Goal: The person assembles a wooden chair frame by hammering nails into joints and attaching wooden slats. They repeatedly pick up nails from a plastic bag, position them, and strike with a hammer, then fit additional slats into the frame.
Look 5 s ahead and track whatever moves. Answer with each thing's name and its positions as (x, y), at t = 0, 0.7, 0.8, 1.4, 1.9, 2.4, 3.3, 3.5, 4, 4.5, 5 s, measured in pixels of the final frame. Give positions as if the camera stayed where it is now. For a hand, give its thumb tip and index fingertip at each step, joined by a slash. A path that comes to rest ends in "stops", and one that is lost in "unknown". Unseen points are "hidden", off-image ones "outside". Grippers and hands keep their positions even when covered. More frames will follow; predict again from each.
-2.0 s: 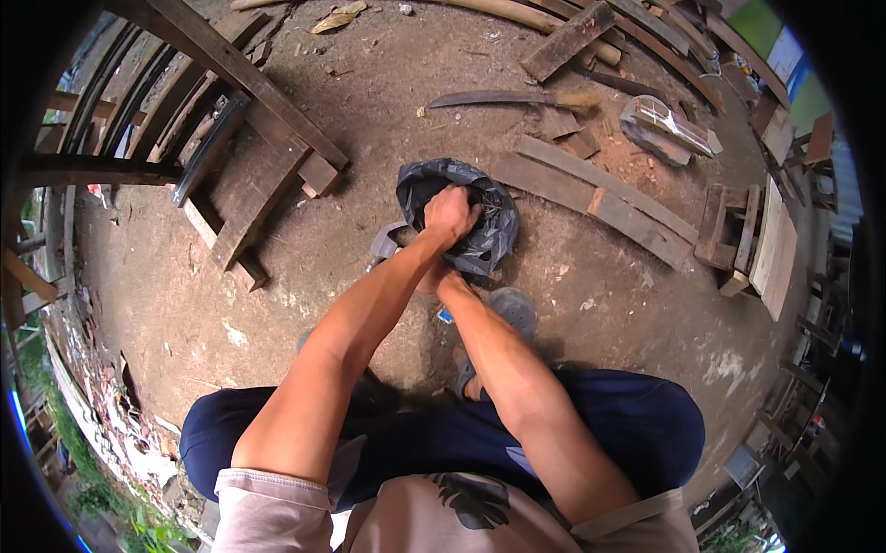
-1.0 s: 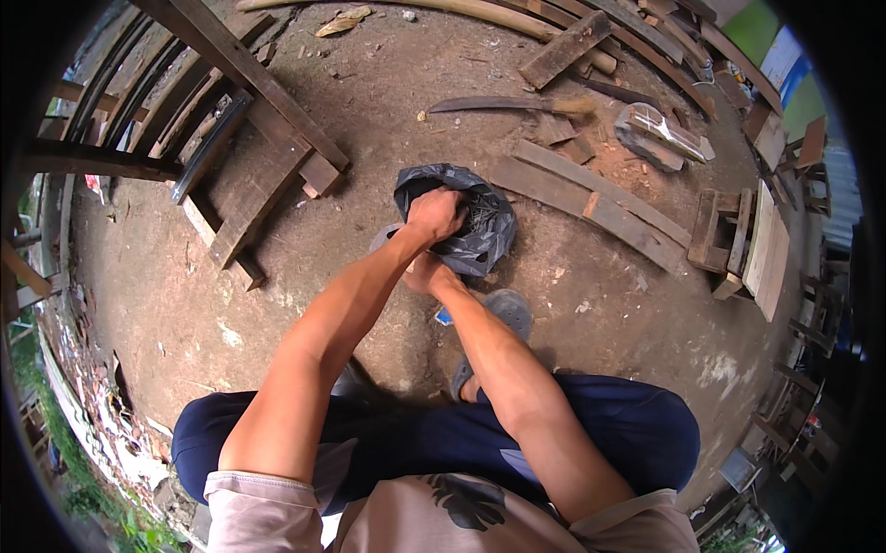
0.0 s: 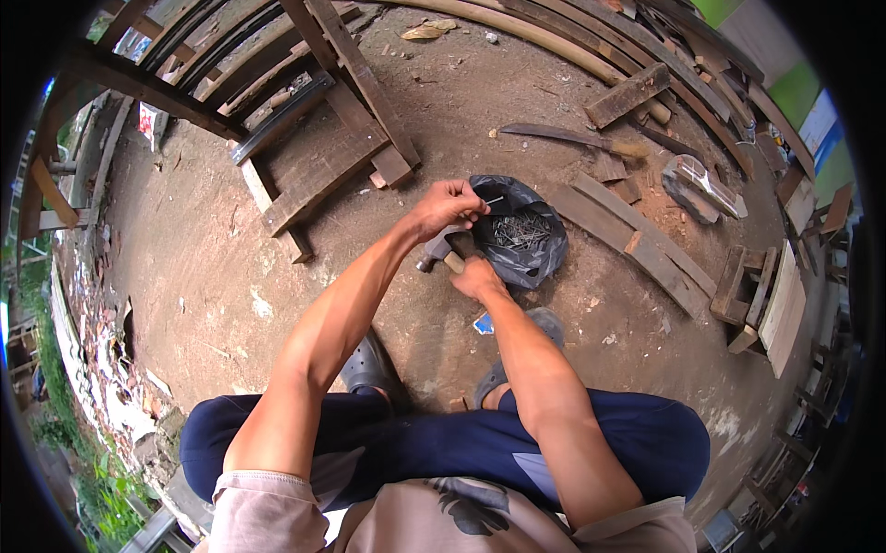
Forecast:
claw hammer with wooden handle: (454, 261) (464, 261) (465, 262) (469, 268) (468, 267) (468, 267) (421, 157) (394, 118) (396, 137) (399, 140) (392, 112)
small metal nail: (491, 202) (371, 149) (367, 145) (359, 137) (360, 135) (359, 135) (365, 140) (363, 138) (364, 138) (366, 138) (354, 138)
left hand: (481, 204)/(476, 205) (382, 148)/(388, 140) (377, 142)/(378, 139) (378, 137)/(376, 134) (374, 135)/(373, 129) (373, 134)/(374, 129) (382, 143)/(380, 137) (382, 142)/(381, 137) (383, 145)/(383, 138) (383, 147)/(384, 137) (335, 148)/(330, 164)
right hand: (454, 275)/(469, 272) (461, 278)/(476, 275) (461, 279)/(477, 275) (464, 282)/(479, 277) (463, 281)/(480, 276) (463, 281)/(479, 276) (406, 176)/(421, 162) (387, 136)/(401, 109) (393, 154)/(405, 127) (397, 158)/(407, 131) (385, 134)/(396, 108)

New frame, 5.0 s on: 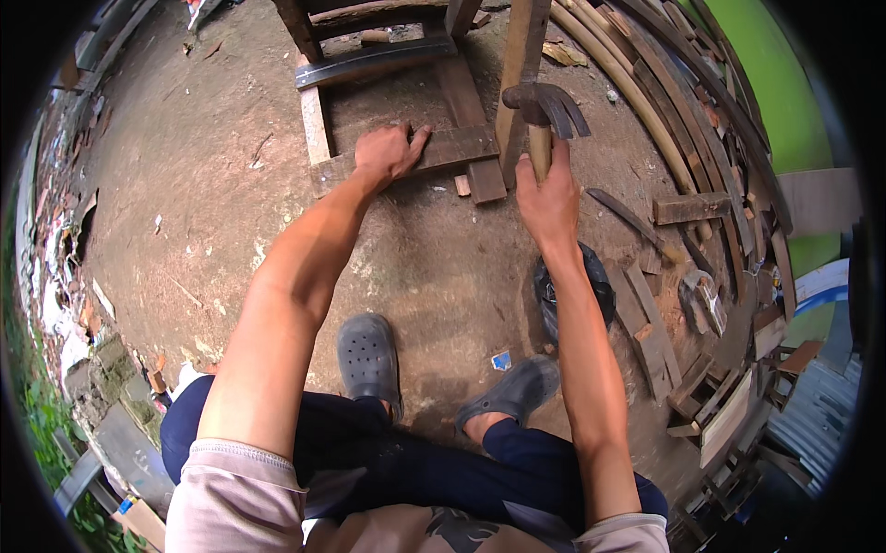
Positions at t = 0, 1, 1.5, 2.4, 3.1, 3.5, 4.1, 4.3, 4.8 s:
claw hammer with wooden handle: (540, 141) (523, 174) (516, 152) (530, 150) (525, 170) (646, 277) (640, 307) (639, 311) (638, 316)
left hand: (432, 126)/(409, 136) (434, 130)/(404, 152) (434, 128)/(403, 150) (432, 129)/(401, 149) (430, 130)/(406, 141) (508, 171)/(497, 162) (545, 268)/(551, 264) (547, 267)/(557, 262) (560, 274)/(570, 270)
right hand: (525, 160)/(543, 137) (525, 170)/(546, 153) (512, 174)/(526, 160) (518, 173)/(531, 161) (539, 203)/(544, 187) (666, 309)/(664, 299) (659, 335)/(656, 327) (656, 340)/(653, 331) (654, 343)/(650, 332)

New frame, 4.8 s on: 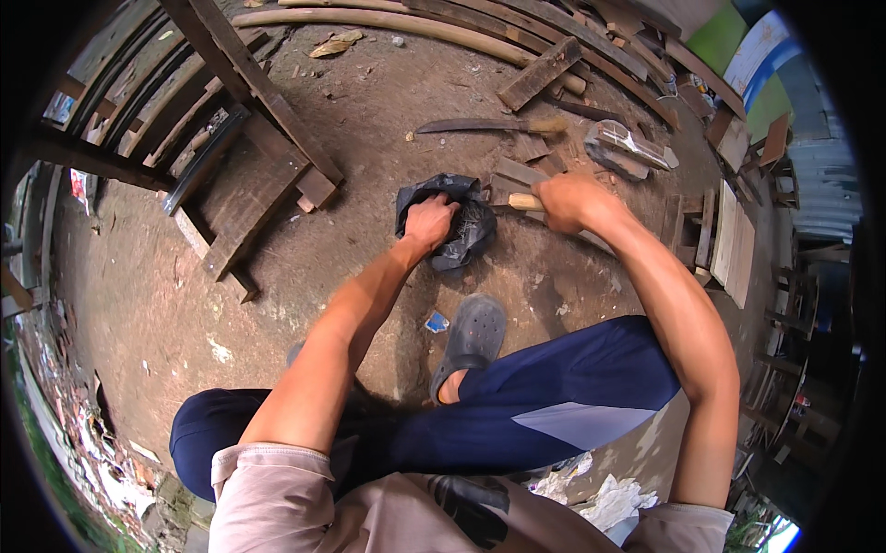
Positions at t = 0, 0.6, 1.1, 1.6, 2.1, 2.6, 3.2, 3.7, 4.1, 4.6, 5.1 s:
claw hammer with wooden handle: (523, 202) (526, 205) (524, 209) (525, 210) (509, 196) (459, 190) (397, 215) (388, 205) stops
small metal nail: hidden hidden hidden hidden (466, 211) (392, 196) (311, 176) (261, 168) (283, 159) (288, 154) (288, 153)
left hand: (446, 215)/(457, 206) (455, 217)/(459, 215) (461, 218)/(457, 217) (459, 216)/(462, 210) (463, 207)/(461, 201) (379, 183)/(386, 183) (313, 178)/(307, 177) (262, 168)/(261, 166) (284, 159)/(280, 156) stops
right hand: (558, 216)/(552, 209) (560, 219)/(553, 210) (559, 220)/(551, 210) (560, 222)/(551, 212) (543, 206)/(536, 199) (499, 197)/(495, 190) (413, 221)/(413, 214) (392, 214)/(396, 211) stops

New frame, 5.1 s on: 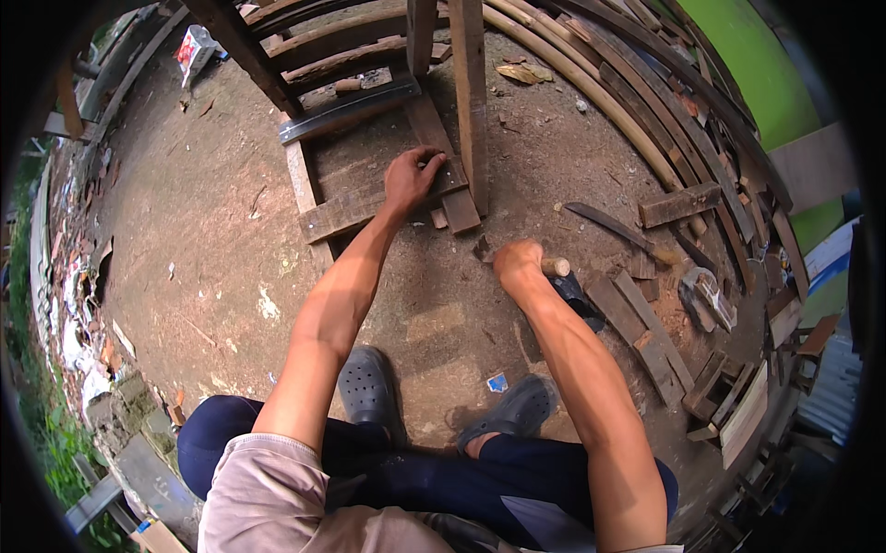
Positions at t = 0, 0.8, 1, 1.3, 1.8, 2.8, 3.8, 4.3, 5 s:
claw hammer with wooden handle: (508, 257) (526, 237) (503, 174) (474, 162) (473, 161) (472, 164) (472, 170) (478, 162) (507, 123)
left hand: (443, 157)/(437, 153) (449, 162)/(444, 155) (451, 164)/(448, 157) (450, 166)/(447, 157) (450, 169)/(449, 160) (448, 169)/(446, 161) (425, 160)/(419, 158) (388, 168)/(365, 192) (387, 171)/(366, 195)
right hand: (506, 267)/(507, 265) (526, 256)/(538, 243) (498, 199)/(514, 180) (474, 181)/(487, 164) (468, 181)/(481, 165) (472, 186)/(486, 164) (471, 185)/(487, 163) (472, 180)/(489, 158) (480, 142)/(496, 125)

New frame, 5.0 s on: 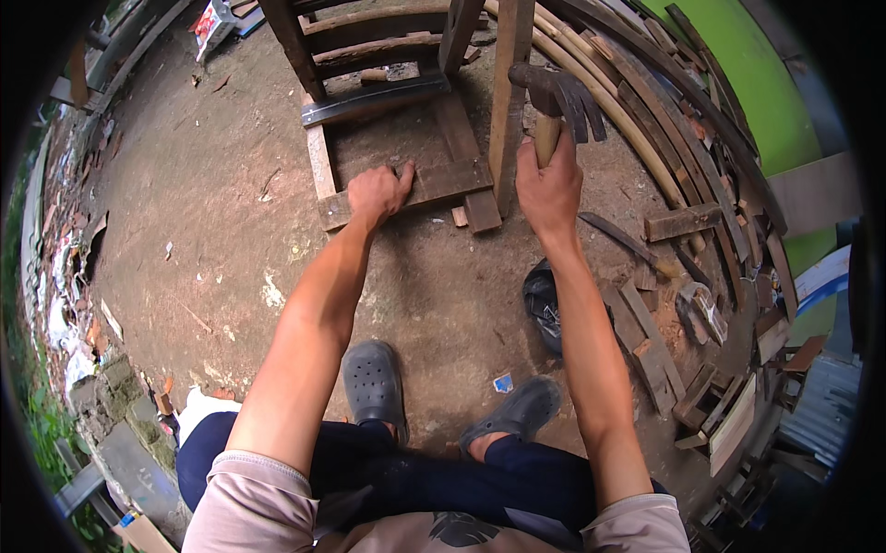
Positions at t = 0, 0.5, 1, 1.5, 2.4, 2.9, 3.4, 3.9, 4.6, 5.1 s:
claw hammer with wooden handle: (548, 130) (549, 128) (568, 101) (536, 143) (503, 178) (516, 181) (673, 312) (632, 337) (633, 357) (634, 359)
left hand: (413, 164)/(386, 186) (413, 162)/(388, 184) (413, 163)/(386, 185) (415, 164)/(389, 185) (416, 162)/(389, 180) (415, 164)/(391, 174) (481, 188)/(474, 154) (556, 305)/(557, 297) (572, 304)/(565, 296) (572, 288)/(566, 296)
right hand: (522, 145)/(536, 131) (521, 144)/(535, 125) (534, 117)/(551, 101) (511, 158)/(526, 146) (499, 203)/(513, 187) (519, 212)/(529, 199) (683, 346)/(685, 328) (653, 365)/(651, 355) (654, 378)/(651, 364) (654, 379)/(652, 365)

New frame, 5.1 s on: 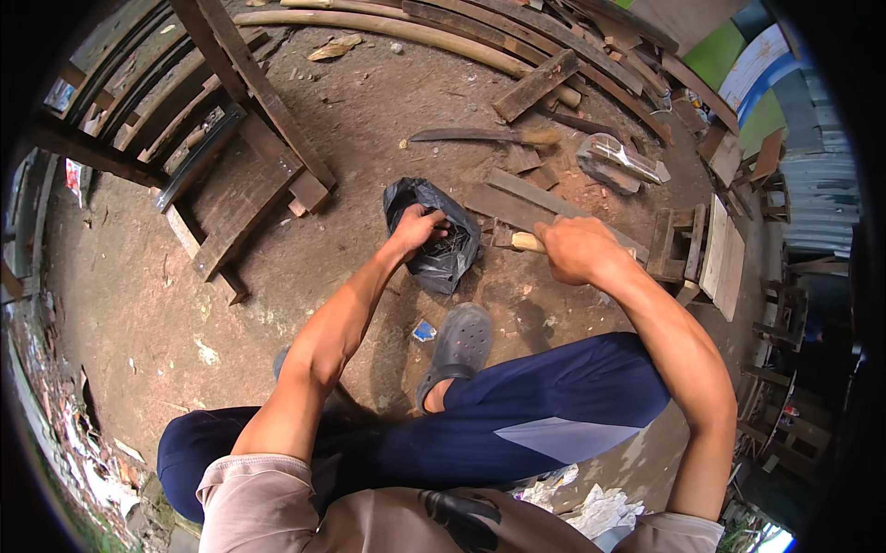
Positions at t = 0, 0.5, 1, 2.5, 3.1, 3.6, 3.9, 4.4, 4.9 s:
claw hammer with wooden handle: (525, 242) (525, 243) (526, 248) (320, 254) (315, 250) (315, 250) (320, 248) (319, 246) (233, 235)
small metal nail: hidden hidden hidden (249, 273) (190, 268) (208, 260) stops
left hand: (443, 210)/(445, 220) (449, 219)/(453, 214) (466, 207)/(463, 203) (247, 274)/(230, 266) (192, 268)/(189, 266) (207, 263)/(207, 261) stops
right hand: (560, 251)/(552, 238) (560, 254)/(552, 240) (559, 257)/(551, 243) (337, 256)/(331, 250) (334, 252)/(324, 242) (329, 249)/(324, 244) (334, 248)/(331, 242) (336, 246)/(333, 240) (245, 251)/(248, 230)

